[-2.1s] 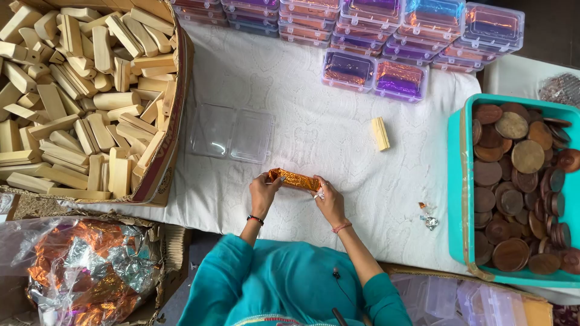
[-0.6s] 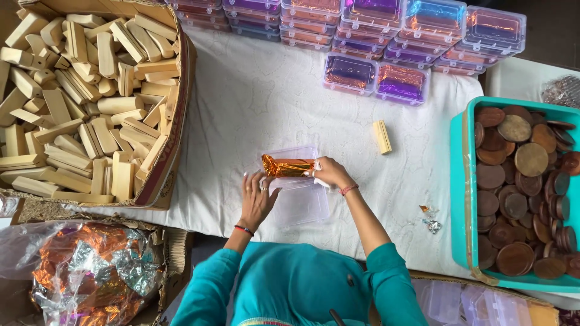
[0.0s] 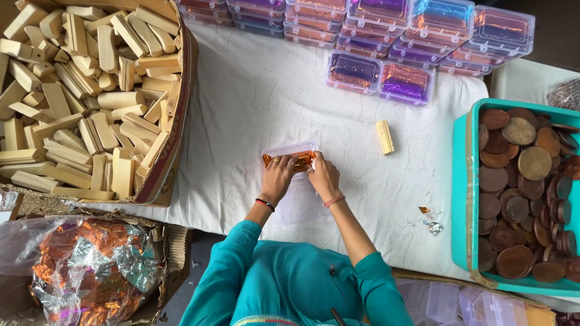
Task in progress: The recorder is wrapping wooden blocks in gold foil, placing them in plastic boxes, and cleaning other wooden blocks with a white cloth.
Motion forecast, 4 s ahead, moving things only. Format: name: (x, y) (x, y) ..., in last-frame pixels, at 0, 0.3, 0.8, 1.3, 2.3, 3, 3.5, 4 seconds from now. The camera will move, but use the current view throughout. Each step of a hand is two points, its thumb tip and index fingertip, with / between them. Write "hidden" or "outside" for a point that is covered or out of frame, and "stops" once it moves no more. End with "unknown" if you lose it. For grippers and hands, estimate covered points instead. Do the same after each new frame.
small white cloth: (313, 166) (317, 176) (312, 180) (307, 184) hidden hidden hidden hidden
left hand: (291, 169)/(294, 155) (289, 167)/(292, 152) (286, 166)/(291, 151) (287, 165)/(291, 153) (280, 179)/(278, 163) (279, 170)/(285, 159) (274, 167)/(274, 156) (286, 168)/(274, 148)
right hand: (308, 166)/(316, 153) (315, 174)/(319, 160) (306, 173)/(312, 148) (306, 172)/(310, 149) (314, 164)/(310, 151) (308, 164)/(300, 155) stops

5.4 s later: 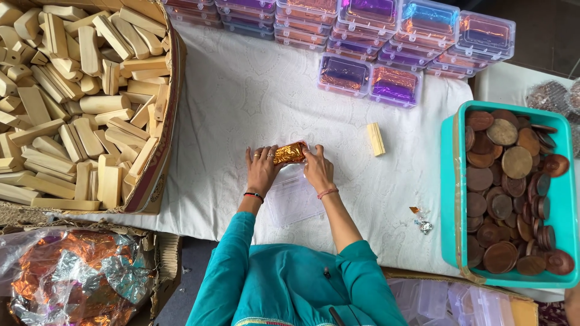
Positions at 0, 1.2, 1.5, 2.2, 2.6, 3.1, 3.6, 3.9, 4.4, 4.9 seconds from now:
gold foil-wrapped block: (288, 154) (273, 140) stops
clear hinged plastic box: (292, 184) (272, 168) stops
small white cloth: hidden (325, 194) (326, 207) (321, 206) (312, 209) (310, 188) stops
left hand: (285, 164)/(276, 146) (271, 189)/(259, 172) (276, 177)/(258, 160) (269, 191)/(255, 171) (209, 232)/(200, 220) (33, 315)/(11, 318) (75, 284)/(86, 292) (50, 308)/(68, 292) (141, 281)/(143, 278) (69, 295)/(58, 308)
right hand: (309, 164)/(305, 148) (324, 190)/(323, 185) (323, 200)/(322, 193) (317, 203)/(319, 195) (312, 193)/(315, 189) (311, 172)/(314, 168) (307, 180)/(311, 173) stops

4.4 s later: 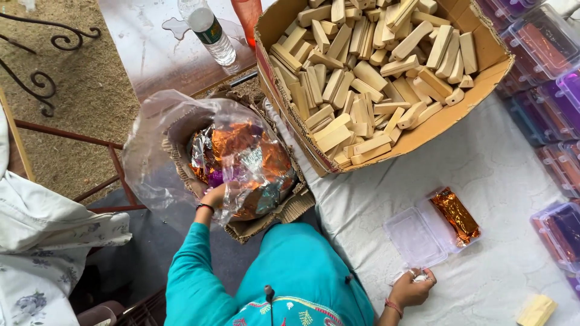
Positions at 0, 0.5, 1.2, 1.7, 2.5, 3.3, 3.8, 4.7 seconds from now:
clear hinged plastic box: (432, 229) (432, 229) (432, 229) (432, 229) (432, 229) (432, 229) (425, 229) (404, 196)
gold and silver foil sheet: hidden hidden (178, 136) (173, 144) (386, 261) (435, 297) (439, 303) (431, 288)
small white cloth: (408, 275) (410, 278) (409, 281) (408, 280) (394, 306) outside outside (455, 321)
left hand: (243, 192)/(243, 189) (209, 155)/(197, 155) (178, 151)/(174, 152) (165, 146)/(167, 159) (387, 308)/(397, 299) (411, 309)/(421, 304) (407, 242)/(426, 232) (428, 268)/(436, 270)
right hand: (420, 269)/(426, 269) (420, 270)/(427, 271) (416, 273)/(424, 273) (412, 270)/(421, 268) (411, 282)/(396, 287) (454, 314)/(447, 314) (467, 324)/outside (457, 308)/(471, 309)

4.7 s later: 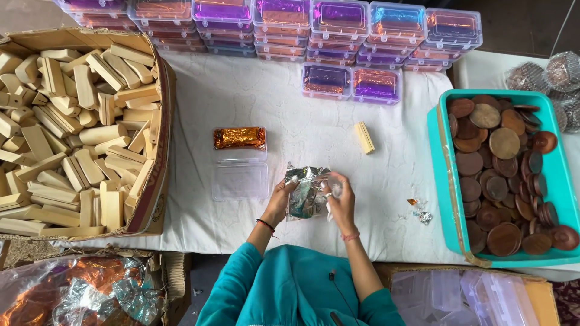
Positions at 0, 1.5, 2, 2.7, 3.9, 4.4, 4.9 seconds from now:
pale wooden block: (364, 138) (361, 135) (350, 141) (283, 185) (299, 167) stops
small white cloth: (333, 192) (368, 152) (355, 152) (299, 190) (316, 174) stops
left hand: (296, 183)/(302, 178) (315, 199)/(309, 175) (315, 199)/(309, 175) (315, 207)/(304, 189) (296, 177)/(293, 155) stops
right hand: (324, 185)/(331, 175) (365, 138)/(367, 138) (351, 148)/(359, 142) (291, 192)/(288, 181) (308, 176)/(305, 165) stops

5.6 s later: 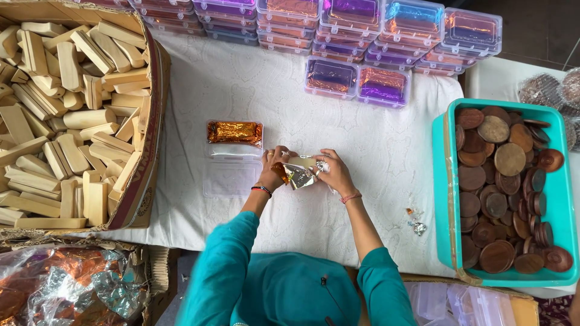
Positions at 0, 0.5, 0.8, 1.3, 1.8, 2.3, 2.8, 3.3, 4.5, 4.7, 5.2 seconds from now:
gold and silver foil sheet: (299, 175) (305, 184) (304, 184) (305, 182) (303, 183) (301, 182) (298, 183) (299, 187) stops
small white cloth: (323, 168) (329, 172) (326, 178) (325, 162) (323, 163) (319, 181) stops
left hand: (293, 174)/(295, 154) (298, 178)/(299, 164) (298, 179)/(298, 165) (296, 178)/(300, 166) (296, 178)/(299, 166) (298, 182)/(295, 162) (295, 179)/(297, 171) (299, 207)/(293, 187) (288, 203)/(283, 192) (290, 205)/(292, 204) (299, 201)/(286, 183)
right hand: (313, 169)/(315, 155) (321, 170)/(321, 167) (315, 181)/(315, 168) (316, 158)/(319, 148) (314, 162)/(315, 157) (311, 182)/(310, 173) stops

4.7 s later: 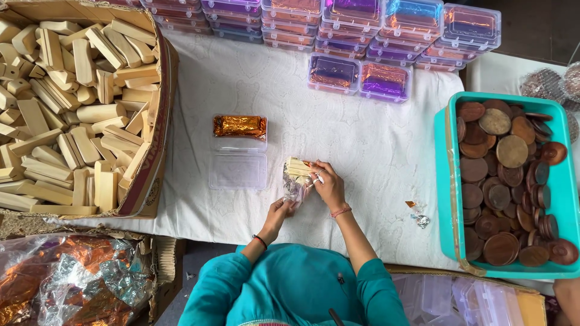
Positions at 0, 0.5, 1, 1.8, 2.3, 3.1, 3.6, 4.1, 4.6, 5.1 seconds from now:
left hand: (292, 201)/(295, 201) (302, 196)/(289, 180) (298, 184)/(296, 182) (301, 191)/(297, 189) (300, 175)/(305, 165) (293, 181)/(299, 168) (290, 185)/(298, 171) (280, 189)/(283, 170) (293, 184)/(303, 170) (291, 179)/(304, 166)

